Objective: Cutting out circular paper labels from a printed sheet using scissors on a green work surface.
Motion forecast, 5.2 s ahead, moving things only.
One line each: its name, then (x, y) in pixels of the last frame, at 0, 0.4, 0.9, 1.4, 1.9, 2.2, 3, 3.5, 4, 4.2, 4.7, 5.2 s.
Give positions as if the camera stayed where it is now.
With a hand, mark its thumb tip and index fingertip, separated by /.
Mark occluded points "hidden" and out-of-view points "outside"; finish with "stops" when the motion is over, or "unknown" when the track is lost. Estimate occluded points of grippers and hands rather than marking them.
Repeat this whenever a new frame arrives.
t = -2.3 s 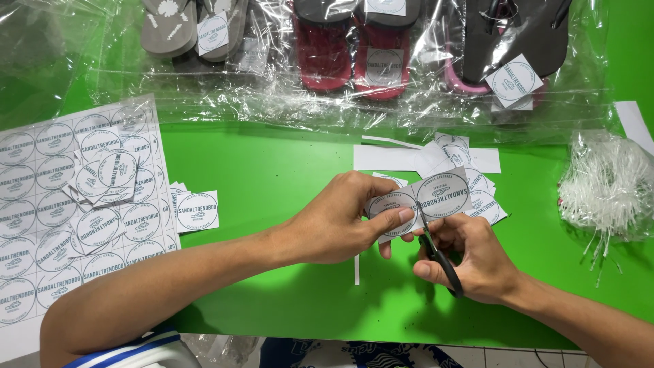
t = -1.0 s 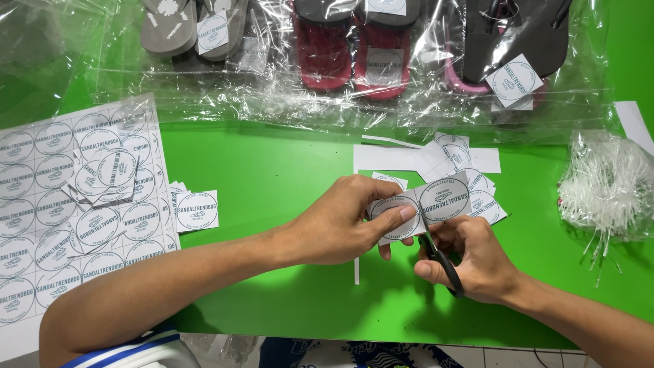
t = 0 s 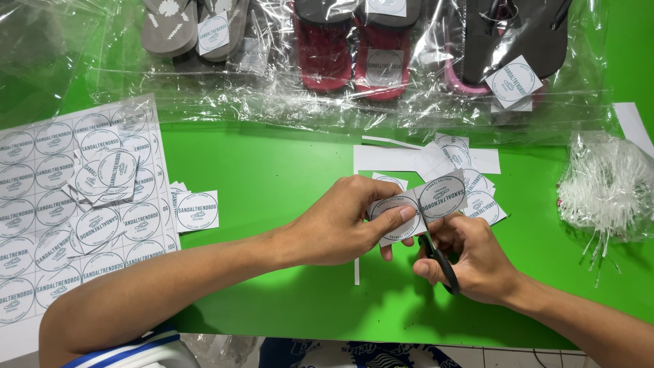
black-handled scissors: (434, 251) (434, 251) (435, 253) (434, 252) (435, 253) (435, 253) (435, 252) (435, 247) (484, 225) (461, 268) (446, 268) (440, 274)
stack of printed paper labels: (396, 216) (397, 217) (399, 222) (399, 221) (401, 225) (400, 225) (400, 225) (398, 221) (384, 186) (374, 175) (384, 183) (375, 186)
left hand: (415, 213)/(411, 231) (415, 214)/(413, 232) (416, 220)/(413, 237) (418, 210)/(412, 229) (420, 214)/(410, 237) (419, 214)/(409, 237) (419, 215)/(411, 237) (417, 209)/(404, 231) (393, 168)/(392, 178) (382, 162)/(388, 159) (381, 169)/(392, 152) (365, 172)/(369, 167)
right hand: (415, 269)/(424, 245) (413, 271)/(418, 243) (417, 270)/(423, 244) (414, 269)/(423, 245) (415, 269)/(417, 253) (415, 268)/(421, 256) (414, 268)/(420, 258) (416, 260)/(427, 242) (465, 264)/(471, 185) (479, 304)/(447, 233) (506, 288)/(444, 239) (494, 289)/(439, 246)

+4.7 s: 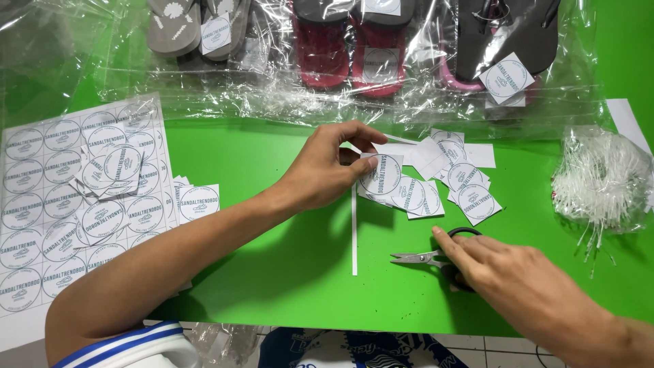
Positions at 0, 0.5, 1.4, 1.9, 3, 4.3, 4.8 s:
stack of printed paper labels: (380, 174) (372, 177) (363, 167) (372, 182) (354, 164) (378, 198) (374, 202)
square printed paper label: (424, 199) (424, 199) (401, 198) (375, 180) hidden hidden hidden
square printed paper label: hidden hidden hidden (409, 194) (415, 191) (384, 193) hidden
left hand: (377, 160)/(387, 144) (362, 163)/(366, 158) (349, 170)/(353, 161) (358, 183)/(368, 172) (343, 166)/(346, 159) (369, 206)/(375, 187) (364, 200)/(373, 189)
right hand: (501, 279)/(440, 231) (489, 279)/(435, 238) (414, 202)/(407, 187) (382, 174)/(379, 148) (419, 213)/(416, 187) (377, 188)/(384, 158) (368, 190)/(372, 166)

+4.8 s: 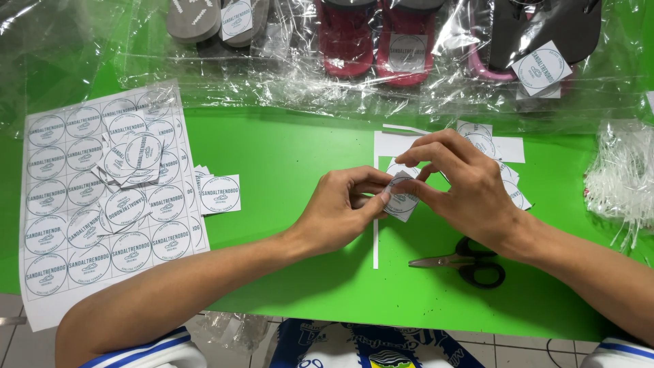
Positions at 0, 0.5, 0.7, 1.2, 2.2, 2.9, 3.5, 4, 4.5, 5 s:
stack of printed paper labels: (401, 198) (371, 150) (374, 154) (394, 187) (393, 183) (386, 173) (388, 172) (395, 181) (393, 182) (390, 171)
square printed paper label: (401, 170) (404, 185) (403, 187) (414, 183) hidden hidden hidden hidden hidden hidden
square printed paper label: (515, 197) (515, 197) (515, 197) (515, 197) (515, 197) (515, 197) (504, 195) (443, 190) (396, 177) hidden
left hand: (390, 196)/(399, 185) (357, 155)/(361, 147) (356, 159)/(366, 144) (384, 192)/(392, 173) (383, 189)/(390, 170) (374, 182)/(379, 166) (374, 179)/(378, 166) (382, 187)/(385, 171) (384, 188)/(388, 173) (377, 181)/(380, 168)
right hand: (395, 186)/(402, 161) (403, 204)/(403, 163) (407, 180)/(401, 175) (403, 180)/(398, 145) (416, 169)/(417, 128) (458, 152)/(456, 130) (507, 218)/(499, 175) (447, 185)/(428, 178) (395, 178)/(392, 146) (495, 201)/(503, 157)

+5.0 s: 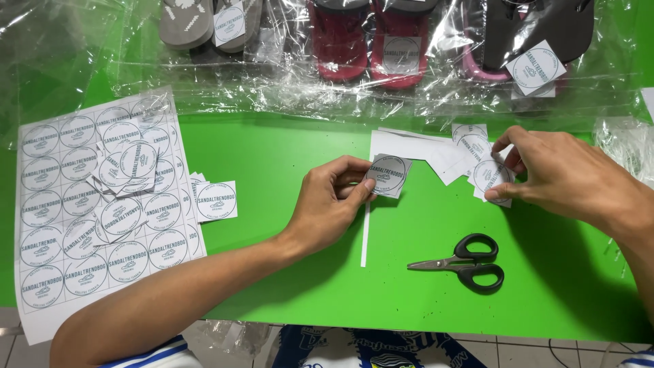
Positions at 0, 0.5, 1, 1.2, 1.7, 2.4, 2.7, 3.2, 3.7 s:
square printed paper label: (493, 178) (450, 184) (392, 181) hidden hidden hidden hidden hidden hidden
square printed paper label: (473, 149) (473, 149) (473, 149) (473, 149) (473, 149) (478, 177) (489, 163) (413, 185) hidden
left hand: (375, 185)/(377, 171) (379, 188)/(380, 173) (385, 194)/(389, 177) (376, 185)/(378, 171) (376, 184)/(376, 168) (375, 186)/(377, 169) (373, 187)/(373, 174) (385, 195)/(395, 177) (370, 179)/(373, 168)
right hand: (493, 202)/(501, 158) (469, 183)/(451, 175) (393, 178)/(379, 147) (418, 160)/(412, 135) (482, 167)/(489, 130) (487, 196)/(487, 161) (493, 175)/(495, 157) (412, 184)/(413, 172) (421, 230)/(443, 181)

